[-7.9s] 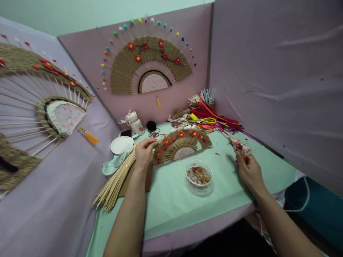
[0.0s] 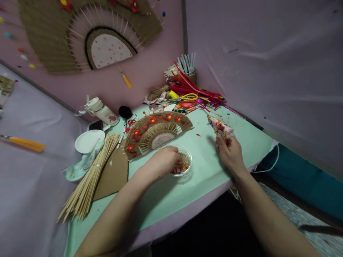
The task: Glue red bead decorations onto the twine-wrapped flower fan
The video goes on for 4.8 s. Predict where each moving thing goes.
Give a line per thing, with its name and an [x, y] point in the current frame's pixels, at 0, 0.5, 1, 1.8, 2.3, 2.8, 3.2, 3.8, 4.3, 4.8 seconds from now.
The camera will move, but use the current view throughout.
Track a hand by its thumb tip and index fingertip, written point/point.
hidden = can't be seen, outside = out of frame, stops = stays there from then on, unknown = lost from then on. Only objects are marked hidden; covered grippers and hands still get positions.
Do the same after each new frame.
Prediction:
floral patterned glue gun: hidden [220, 129] [220, 130] [220, 129] [220, 129] [224, 130] [206, 155] [176, 168] stops
small red bead: hidden hidden hidden hidden hidden [162, 157] [153, 156] [146, 153] [145, 155] [147, 159]
left hand: [176, 161]/[176, 166] [177, 165]/[178, 165] [177, 166]/[176, 166] [173, 160]/[174, 162] [176, 162]/[176, 164] [161, 159]/[161, 156] [149, 158]/[150, 153] [143, 156]/[146, 152] [144, 157]/[146, 154] [145, 161]/[148, 158]

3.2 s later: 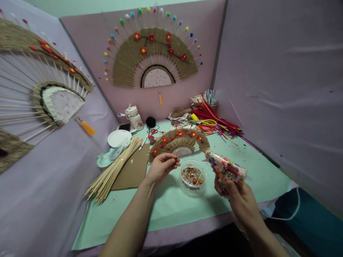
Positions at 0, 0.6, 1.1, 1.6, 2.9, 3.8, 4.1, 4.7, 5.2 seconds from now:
floral patterned glue gun: [226, 170] [198, 175] [196, 176] [197, 176] [198, 176] [198, 176] [198, 176] [197, 175] [213, 175]
small red bead: [178, 160] [173, 156] [173, 158] [175, 161] [176, 161] [176, 162] [176, 162] [176, 161] [158, 151]
left hand: [177, 160]/[175, 158] [172, 157]/[172, 156] [174, 158]/[173, 157] [175, 161]/[175, 160] [177, 162]/[176, 161] [177, 162]/[176, 161] [177, 162]/[176, 162] [176, 161]/[175, 161] [157, 153]/[156, 153]
right hand: [224, 177]/[220, 187] [200, 183]/[201, 193] [198, 184]/[198, 193] [197, 185]/[198, 195] [197, 184]/[196, 193] [197, 183]/[195, 192] [197, 183]/[196, 192] [197, 183]/[196, 191] [210, 184]/[206, 188]

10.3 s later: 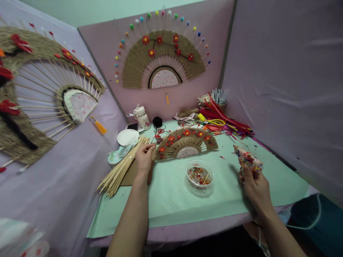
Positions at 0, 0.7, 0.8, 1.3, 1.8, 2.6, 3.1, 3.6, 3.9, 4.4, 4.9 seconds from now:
floral patterned glue gun: [248, 161] [248, 160] [248, 161] [248, 161] [248, 161] [249, 160] [250, 160] [251, 161] [250, 161] [250, 162] [225, 174]
small pale pink bead: hidden hidden hidden hidden hidden hidden hidden hidden hidden [197, 164] [178, 158]
left hand: [154, 146]/[155, 146] [154, 146]/[155, 146] [154, 146]/[155, 146] [154, 146]/[155, 146] [154, 146]/[155, 146] [158, 146]/[157, 144] [198, 170]/[197, 173] [197, 171]/[196, 174] [199, 170]/[198, 173] [196, 166]/[198, 165] [176, 157]/[176, 156]
right hand: [244, 165]/[242, 175] [244, 164]/[242, 175] [245, 165]/[242, 175] [244, 165]/[242, 176] [244, 165]/[242, 175] [246, 165]/[243, 173] [247, 165]/[244, 173] [248, 165]/[245, 173] [247, 166]/[244, 175] [246, 166]/[243, 177] [223, 184]/[219, 187]

